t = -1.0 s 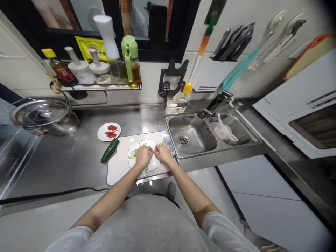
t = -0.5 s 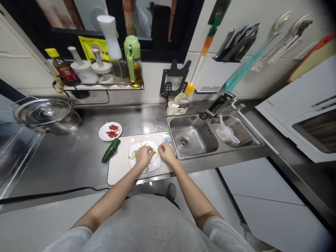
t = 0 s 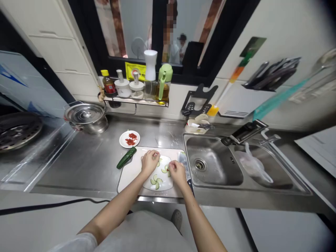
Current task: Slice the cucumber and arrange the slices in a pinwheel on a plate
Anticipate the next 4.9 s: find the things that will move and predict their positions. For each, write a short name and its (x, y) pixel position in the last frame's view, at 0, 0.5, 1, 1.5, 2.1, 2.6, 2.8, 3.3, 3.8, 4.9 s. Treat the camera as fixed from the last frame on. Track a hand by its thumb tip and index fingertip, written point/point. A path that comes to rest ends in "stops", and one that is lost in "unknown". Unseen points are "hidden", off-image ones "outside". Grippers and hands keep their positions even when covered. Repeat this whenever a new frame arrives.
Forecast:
small red chili piece: hidden hidden hidden hidden (126, 138) (154, 167) (155, 173) (155, 179) stops
left hand: (158, 154)/(158, 154) (126, 138)/(128, 138) (129, 138)/(130, 139) (128, 137)/(129, 138) (129, 137)/(128, 139) (154, 168)/(151, 166) (155, 174)/(153, 171) (154, 177)/(154, 175) stops
right hand: (171, 164)/(169, 166) (168, 166)/(167, 168) (171, 169)/(169, 171) (171, 171)/(170, 174) (169, 173)/(168, 175) (158, 171)/(157, 170) (157, 174)/(155, 174) (158, 179)/(158, 181) stops

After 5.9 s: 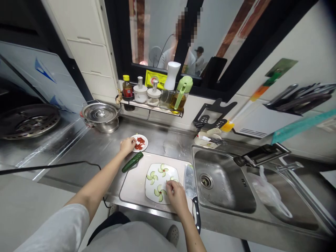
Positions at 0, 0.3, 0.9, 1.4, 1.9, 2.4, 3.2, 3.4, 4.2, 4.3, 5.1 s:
small red chili piece: hidden hidden hidden (143, 146) (155, 173) (152, 178) stops
left hand: (135, 142)/(136, 142) (139, 142)/(139, 143) (140, 144)/(139, 144) (144, 147)/(143, 147) (156, 173)/(153, 173) (152, 179)/(150, 176) (151, 174)/(150, 173) (151, 175)/(151, 174) (151, 174)/(150, 173) (149, 172)/(149, 171) (143, 180)/(143, 176)
right hand: (169, 185)/(166, 186) (170, 186)/(168, 186) (173, 186)/(169, 185) (170, 184)/(167, 185) (158, 175)/(156, 174) (155, 178)/(154, 181) (154, 175)/(154, 178) (154, 176)/(154, 178) (156, 175)/(156, 177) (161, 175)/(160, 176) (177, 193)/(178, 187)

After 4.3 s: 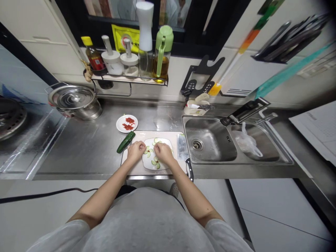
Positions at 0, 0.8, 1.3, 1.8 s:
small red chili piece: (157, 162) (157, 162) (157, 162) (156, 169)
left hand: (145, 147)/(145, 147) (141, 155)/(140, 152) (142, 159)/(142, 154) (140, 164)/(138, 157)
right hand: (156, 147)/(155, 148) (173, 159)/(173, 154) (172, 160)/(172, 157) (175, 166)/(177, 162)

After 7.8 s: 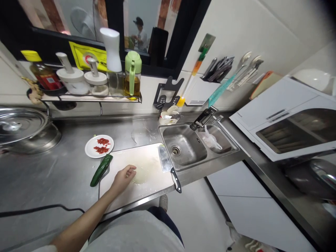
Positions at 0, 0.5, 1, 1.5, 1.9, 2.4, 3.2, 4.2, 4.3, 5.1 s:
empty white square plate: hidden hidden hidden (257, 210) (199, 155) (179, 141) (141, 135) stops
left hand: (135, 172)/(135, 169) (135, 171)/(135, 169) (136, 175)/(135, 171) (142, 181)/(142, 178) (136, 184)/(137, 180) (129, 187)/(131, 182) stops

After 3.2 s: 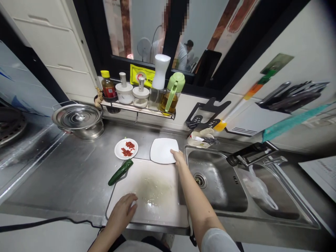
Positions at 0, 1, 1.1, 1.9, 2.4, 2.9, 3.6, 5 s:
dark green cucumber: (120, 172) (120, 172) (120, 172) (120, 172) (120, 172) (125, 171) (139, 188) (136, 196)
cleaver with black handle: (186, 197) (186, 197) (186, 197) (186, 197) (186, 197) (188, 194) (186, 193) (165, 189)
right hand: (170, 150)/(172, 148) (171, 152)/(177, 152) (171, 152)/(177, 152) (177, 154)/(180, 151) (188, 197)/(187, 192) (189, 207)/(191, 199) (187, 207)/(190, 203) (171, 200)/(170, 199)

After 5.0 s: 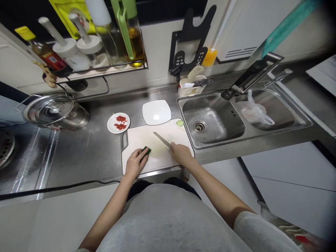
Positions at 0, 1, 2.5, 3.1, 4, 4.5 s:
cleaver with black handle: (164, 141) (152, 149) (151, 148) (152, 148) (163, 148) (165, 149)
thin cucumber slice: hidden hidden hidden hidden (156, 145) (149, 136)
left hand: (146, 156)/(148, 148) (147, 157)/(149, 150) (146, 157)/(148, 150) (146, 157)/(148, 149) (152, 145)/(151, 138) (148, 136)/(148, 135)
right hand: (173, 148)/(173, 148) (165, 161)/(164, 161) (165, 161)/(162, 160) (163, 159)/(161, 159) (173, 156)/(171, 147) (177, 156)/(175, 148)

